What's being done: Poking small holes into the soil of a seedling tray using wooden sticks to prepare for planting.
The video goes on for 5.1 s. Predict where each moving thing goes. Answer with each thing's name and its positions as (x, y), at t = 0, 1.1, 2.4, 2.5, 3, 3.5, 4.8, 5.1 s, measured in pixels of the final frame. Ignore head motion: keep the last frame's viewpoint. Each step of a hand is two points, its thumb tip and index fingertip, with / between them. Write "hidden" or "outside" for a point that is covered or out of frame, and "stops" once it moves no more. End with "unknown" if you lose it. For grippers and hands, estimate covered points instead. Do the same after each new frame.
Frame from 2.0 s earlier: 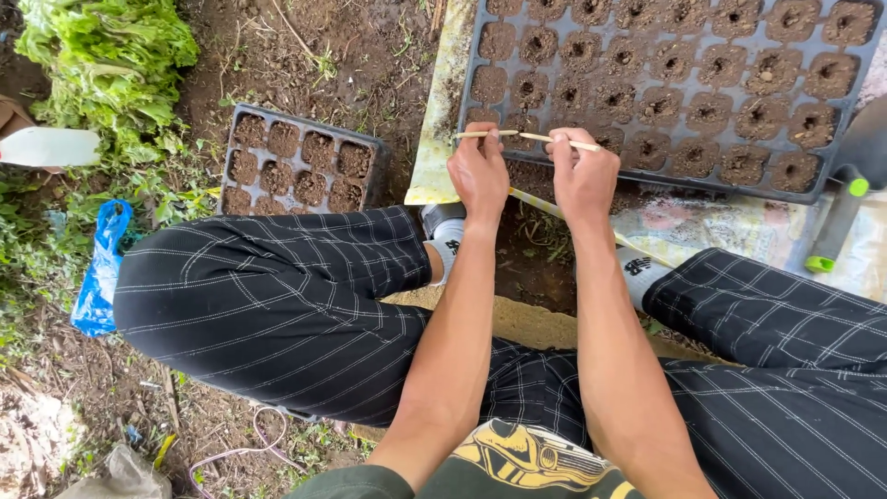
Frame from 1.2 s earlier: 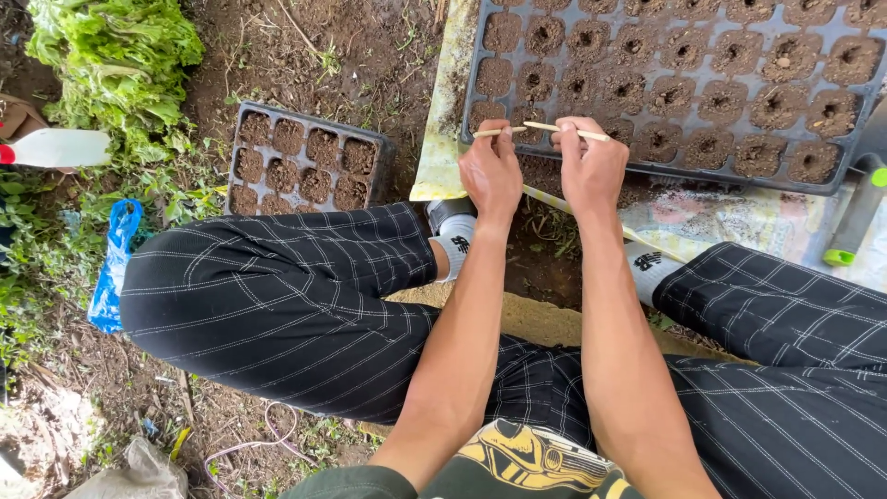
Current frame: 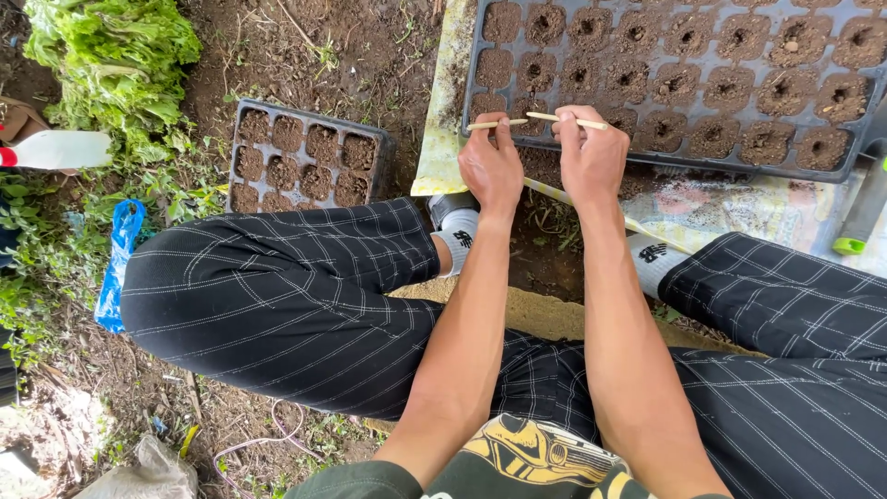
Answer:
thin wooden stick: (498, 123) (494, 122) (457, 116) (455, 116) (455, 115) (460, 116) (461, 111) (442, 96)
thin wooden stick: (567, 121) (567, 118) (523, 110) (520, 111) (523, 107) (530, 110) (525, 108) (529, 96)
left hand: (498, 123)/(506, 123) (495, 120)/(501, 118) (459, 117)/(463, 115) (460, 116)/(464, 113) (459, 115)/(465, 113) (464, 114)/(467, 111) (465, 111)/(467, 107) (448, 90)/(451, 87)
right hand: (570, 115)/(556, 113) (572, 109)/(558, 109) (524, 107)/(512, 106) (522, 107)/(510, 107) (526, 106)/(513, 104) (528, 108)/(522, 102) (523, 109)/(518, 101) (530, 94)/(523, 87)

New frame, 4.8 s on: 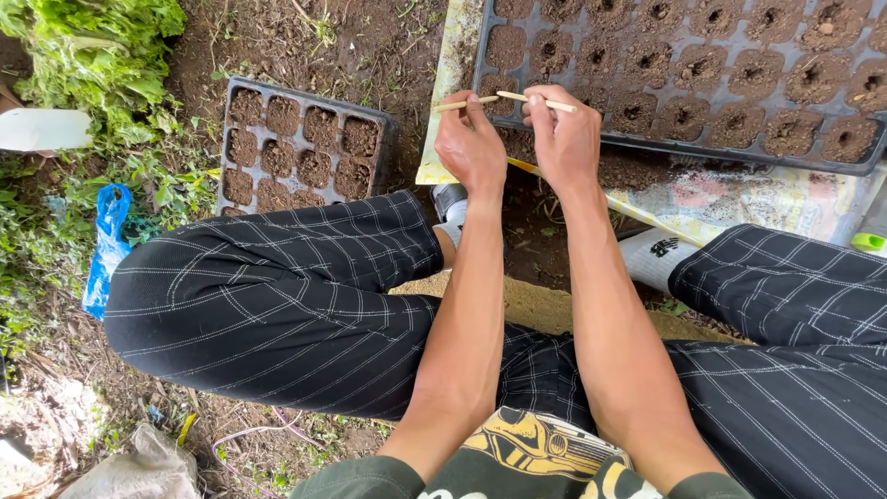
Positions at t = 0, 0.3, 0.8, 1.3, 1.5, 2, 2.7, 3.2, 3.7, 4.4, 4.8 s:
thin wooden stick: (467, 103) (447, 86) (458, 60) (463, 57) (464, 59) (471, 60) (471, 60) (475, 64) (480, 63) outside outside
thin wooden stick: (536, 101) (542, 89) (541, 57) (534, 52) (532, 53) (537, 55) (538, 54) (536, 57) (538, 61) outside outside
left hand: (471, 102)/(474, 98) (453, 80)/(457, 77) (461, 58)/(463, 51) (468, 57)/(468, 48) (469, 59)/(470, 50) (475, 56)/(476, 48) (478, 59)/(478, 48) (483, 64)/(482, 54) (487, 63)/(486, 52) outside outside
right hand: (534, 102)/(529, 92) (543, 87)/(535, 78) (542, 62)/(536, 48) (532, 55)/(531, 41) (528, 56)/(529, 44) (533, 57)/(533, 46) (536, 58)/(535, 45) (532, 63)/(533, 49) (538, 62)/(536, 49) outside outside

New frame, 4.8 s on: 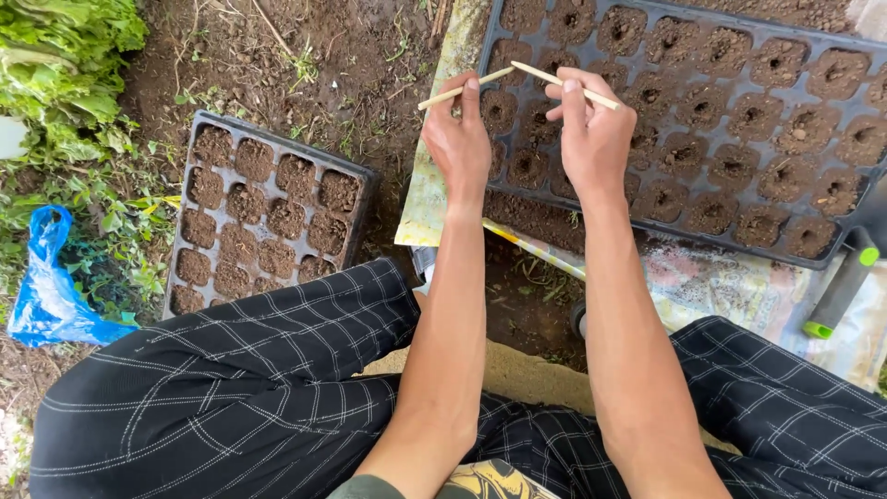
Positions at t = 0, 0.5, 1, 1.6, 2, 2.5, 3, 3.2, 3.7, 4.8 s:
thin wooden stick: (466, 87) (469, 91) (475, 87) (480, 93) (478, 87) (482, 87) (464, 74) (472, 50) (475, 35) (473, 39)
thin wooden stick: (564, 85) (566, 88) (559, 95) (558, 98) (558, 102) (555, 102) (584, 72) (578, 49) (563, 33) (557, 38)
left hand: (471, 84)/(475, 79) (475, 87)/(477, 79) (482, 85)/(482, 76) (489, 90)/(491, 81) (486, 86)/(488, 75) (489, 85)/(492, 74) (471, 72)/(475, 62) (481, 50)/(483, 39) (486, 34)/(486, 22) (483, 37)/(485, 25)
right hand: (568, 84)/(560, 69) (564, 91)/(559, 74) (557, 95)/(552, 80) (556, 102)/(552, 84) (557, 105)/(550, 90) (552, 106)/(550, 88) (584, 77)/(578, 57) (576, 51)/(567, 32) (558, 33)/(552, 17) (554, 39)/(549, 24)

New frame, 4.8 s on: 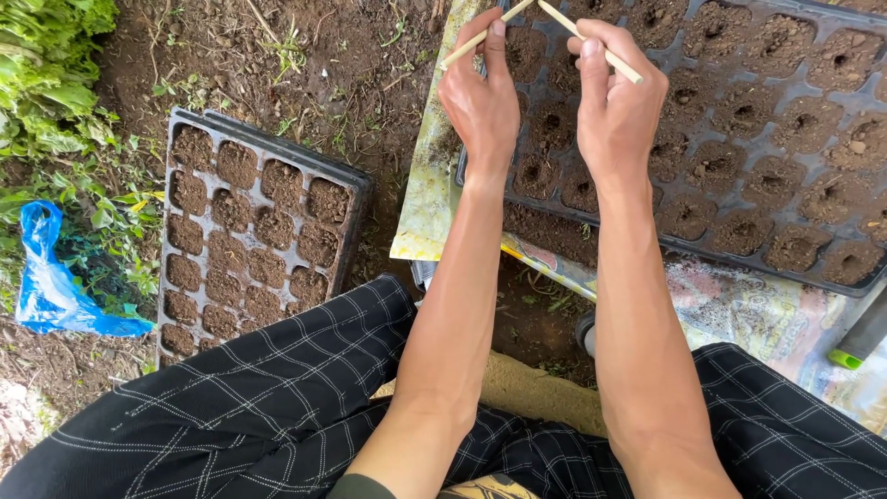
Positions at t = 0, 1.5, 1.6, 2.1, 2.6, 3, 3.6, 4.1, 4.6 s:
thin wooden stick: (486, 32) (472, 39) (473, 41) (479, 42) (476, 43) (442, 50) outside outside outside
thin wooden stick: (590, 40) (583, 48) (588, 49) (588, 52) (584, 60) (630, 70) hidden outside outside
left hand: (498, 30)/(501, 15) (493, 31)/(490, 13) (495, 31)/(491, 13) (498, 35)/(496, 17) (499, 33)/(494, 16) (473, 32)/(472, 17) outside outside outside
right hand: (588, 42)/(581, 21) (579, 46)/(573, 24) (577, 46)/(571, 22) (577, 50)/(571, 25) (575, 59)/(567, 35) (628, 71)/(622, 40) unknown

